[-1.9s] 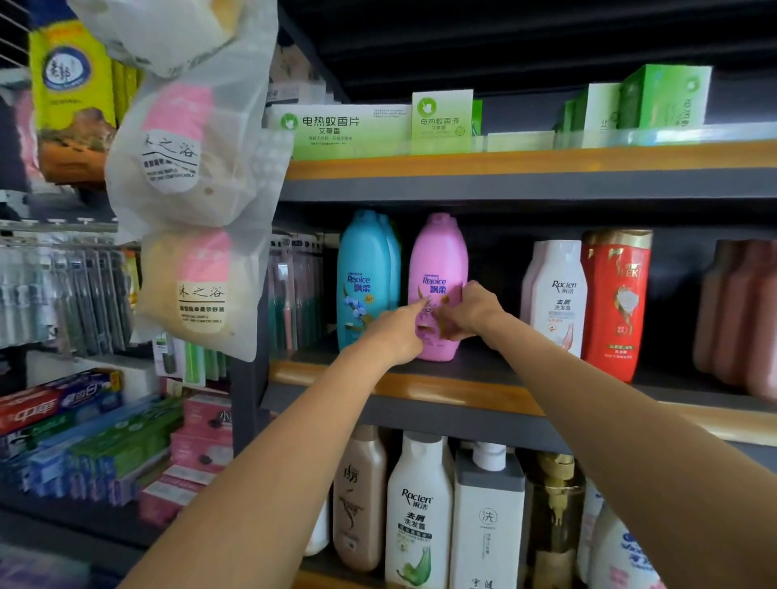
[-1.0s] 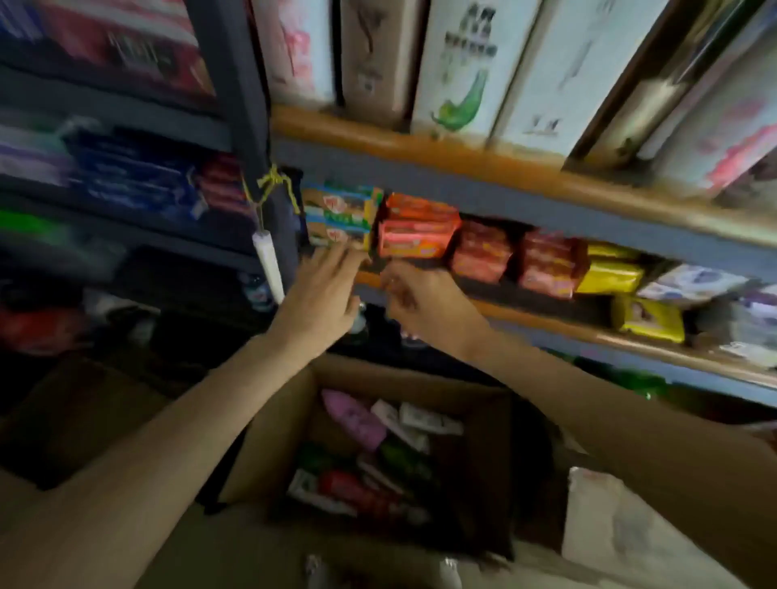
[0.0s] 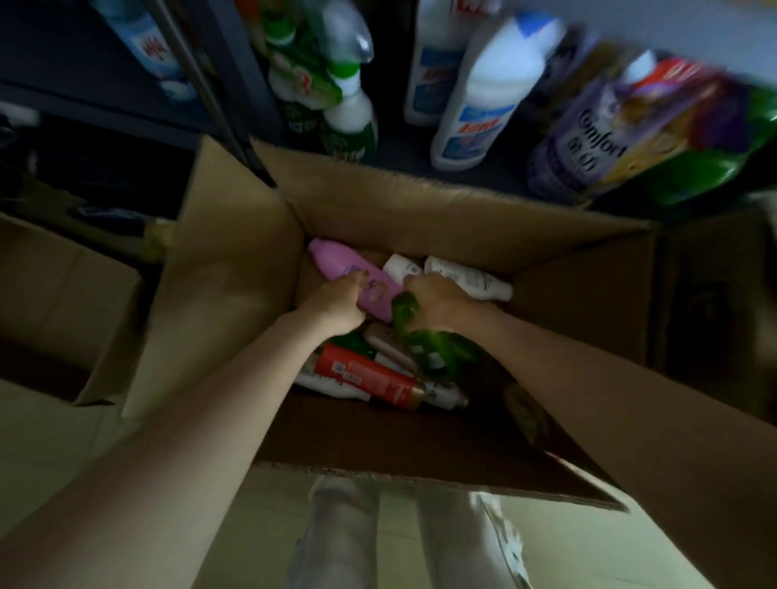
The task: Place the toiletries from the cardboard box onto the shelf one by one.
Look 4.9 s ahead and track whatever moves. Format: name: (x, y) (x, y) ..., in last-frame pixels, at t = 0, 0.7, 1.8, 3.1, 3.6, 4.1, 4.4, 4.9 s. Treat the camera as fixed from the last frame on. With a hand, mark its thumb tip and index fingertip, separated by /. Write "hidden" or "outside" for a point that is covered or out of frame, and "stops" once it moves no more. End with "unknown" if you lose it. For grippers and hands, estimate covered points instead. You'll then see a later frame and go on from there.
green shampoo bottle: (442, 321) (442, 321) (442, 321) (442, 321) (442, 321) (442, 321) (428, 324) (444, 341)

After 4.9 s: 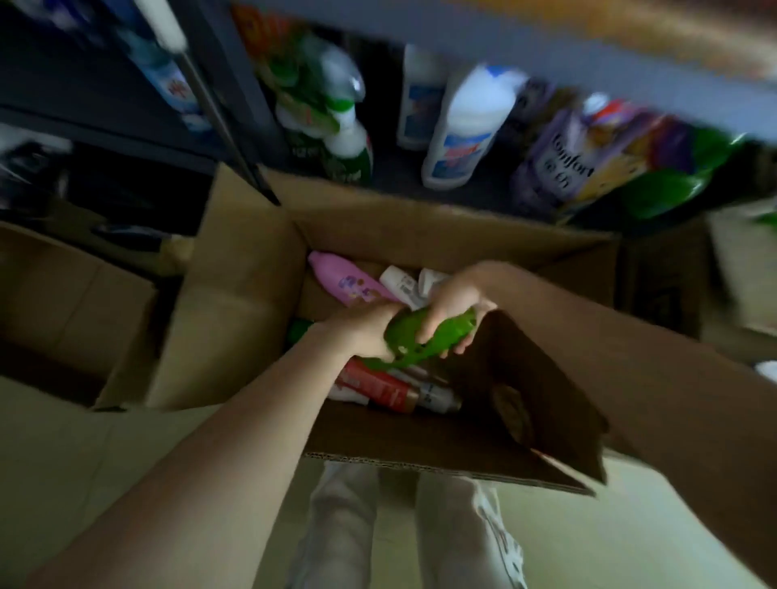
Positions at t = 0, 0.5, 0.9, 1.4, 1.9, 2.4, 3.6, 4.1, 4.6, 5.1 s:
beige shampoo bottle: (402, 348) (402, 348) (402, 348) (402, 348) (402, 348) (402, 348) (402, 348) (399, 354) (505, 231) hidden

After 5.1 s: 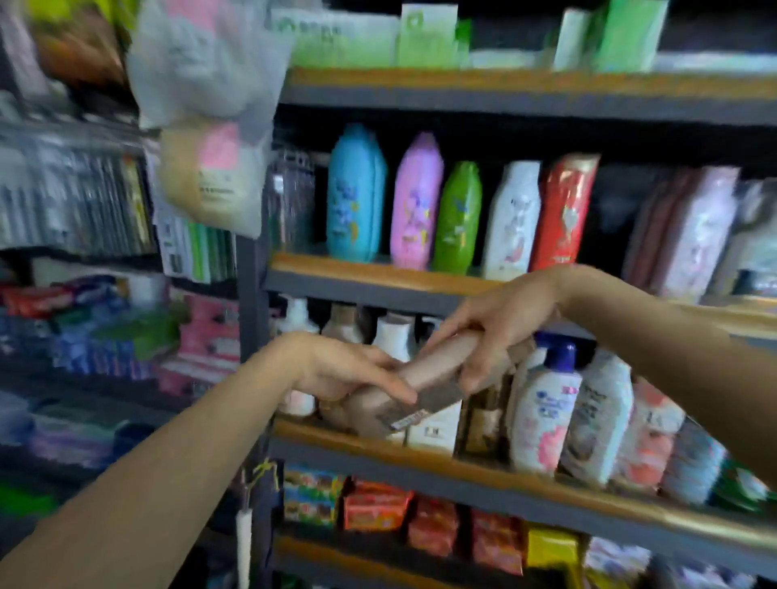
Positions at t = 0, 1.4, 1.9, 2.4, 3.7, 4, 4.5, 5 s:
beige shampoo bottle: (431, 385) (451, 209) (482, 205) (638, 213) hidden hidden hidden hidden
left hand: (407, 402)/(420, 395) (439, 254)/(430, 217) (479, 233)/(462, 205) (631, 239)/(610, 209) (482, 448)/(485, 420) outside outside outside
right hand: (458, 397)/(419, 381) (445, 254)/(456, 230) (481, 240)/(490, 226) (637, 236)/(639, 213) (477, 439)/(467, 412) outside outside outside

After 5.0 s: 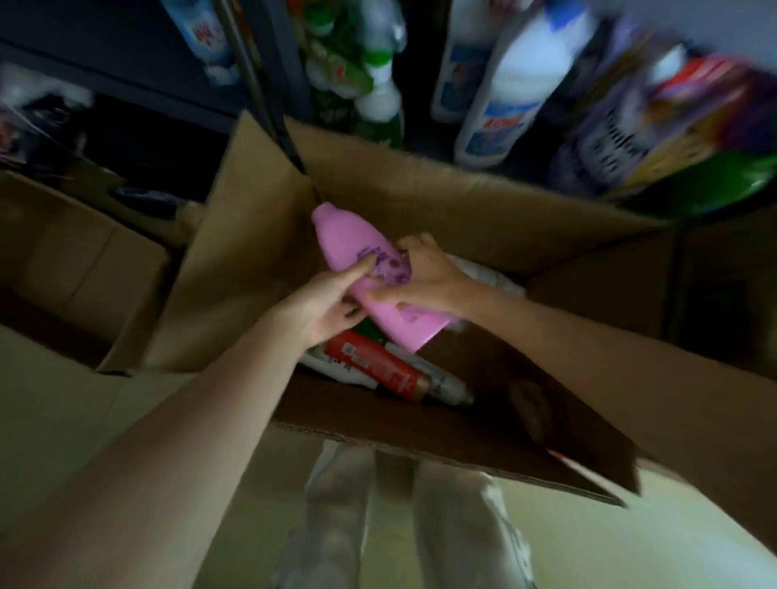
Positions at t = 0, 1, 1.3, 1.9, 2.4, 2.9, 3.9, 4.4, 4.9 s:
white Pantene bottle: (434, 278) (434, 278) (434, 278) (434, 278) (434, 278) (434, 278) (434, 278) (421, 284) (625, 108)

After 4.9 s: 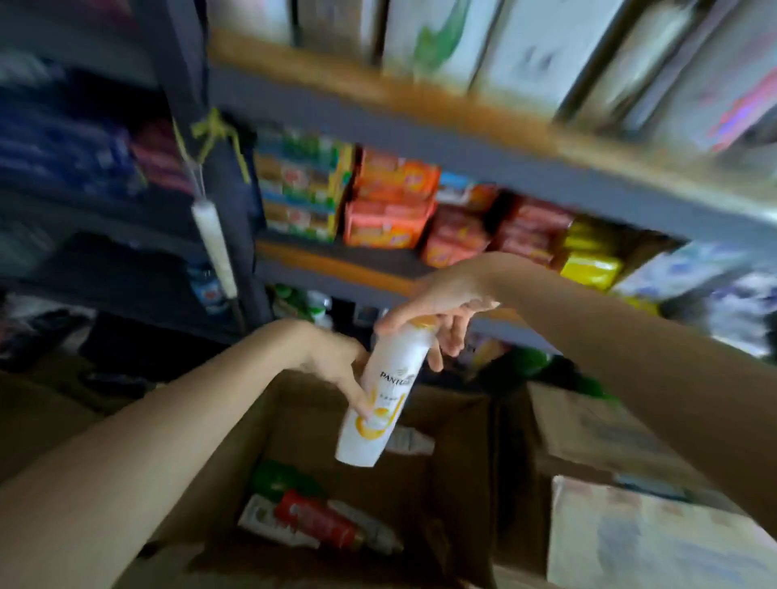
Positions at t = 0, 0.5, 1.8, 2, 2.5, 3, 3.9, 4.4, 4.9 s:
white Rocien bottle: (412, 441) hidden hidden hidden hidden hidden (401, 433) (365, 463) (536, 5)

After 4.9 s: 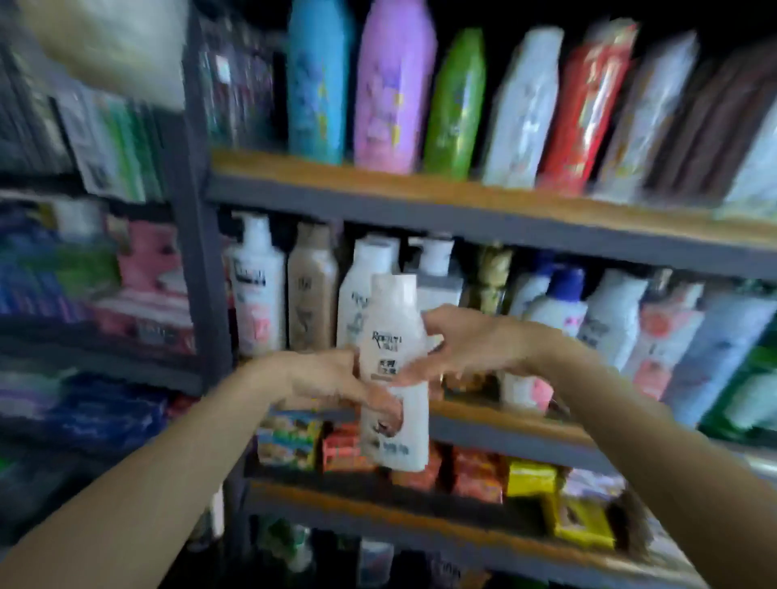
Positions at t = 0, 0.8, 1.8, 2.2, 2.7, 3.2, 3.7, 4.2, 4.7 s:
white Rocien bottle: (393, 373) (528, 107) (519, 136) hidden hidden hidden hidden (516, 143) (516, 143)
red bottle with gold cap: outside outside outside outside outside outside (339, 459) (434, 24) (645, 13)
left hand: (410, 417)/(415, 384) (529, 133)/(520, 99) (496, 156)/(492, 115) (345, 463)/(349, 434) outside outside (351, 512)/(362, 477) (437, 143)/(440, 104) (603, 92)/(604, 65)
right hand: (392, 376)/(386, 363) (545, 86)/(558, 46) (529, 154)/(559, 116) (360, 470)/(353, 463) outside outside (369, 477)/(368, 483) (399, 40)/outside (617, 25)/(650, 16)

